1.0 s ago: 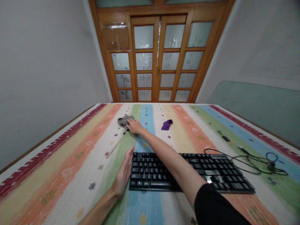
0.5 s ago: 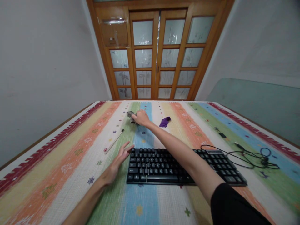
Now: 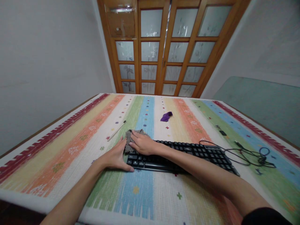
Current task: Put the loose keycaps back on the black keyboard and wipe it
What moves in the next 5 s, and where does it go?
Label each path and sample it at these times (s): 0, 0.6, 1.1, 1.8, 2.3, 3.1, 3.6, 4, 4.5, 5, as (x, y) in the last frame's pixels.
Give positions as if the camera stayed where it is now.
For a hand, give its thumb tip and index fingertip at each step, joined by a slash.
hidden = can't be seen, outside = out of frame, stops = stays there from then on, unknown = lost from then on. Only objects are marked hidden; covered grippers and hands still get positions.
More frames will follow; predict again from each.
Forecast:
gray cleaning cloth: (134, 139) (135, 159) (162, 162) (190, 164) (136, 147) (161, 151) (193, 160) (138, 137) (143, 141) (171, 144)
left hand: (133, 173)/(134, 135) (132, 169)/(130, 133) (133, 170)/(133, 135) (129, 166)/(130, 134) (130, 168)/(131, 134) (130, 167)/(130, 134) (130, 168)/(131, 134) (135, 169)/(128, 131) (135, 168)/(131, 133) (134, 167)/(139, 140)
right hand: (130, 146)/(130, 137) (136, 175)/(129, 167) (167, 177)/(154, 167) (202, 181)/(182, 163) (140, 155)/(131, 146) (165, 161)/(153, 151) (195, 166)/(185, 159) (139, 146)/(133, 137) (143, 147)/(137, 142) (176, 151)/(164, 145)

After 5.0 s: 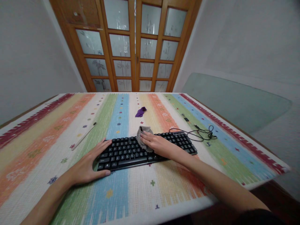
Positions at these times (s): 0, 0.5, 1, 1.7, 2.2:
gray cleaning cloth: (145, 137) (166, 134) (167, 135) (179, 155) (182, 138)
left hand: (109, 170)/(111, 141) (109, 169)/(111, 141) (148, 166)/(144, 140) unknown
right hand: (150, 143)/(139, 140) (174, 138)/(160, 134) (175, 144)/(157, 135) (192, 166)/(170, 153) (191, 155)/(172, 141)

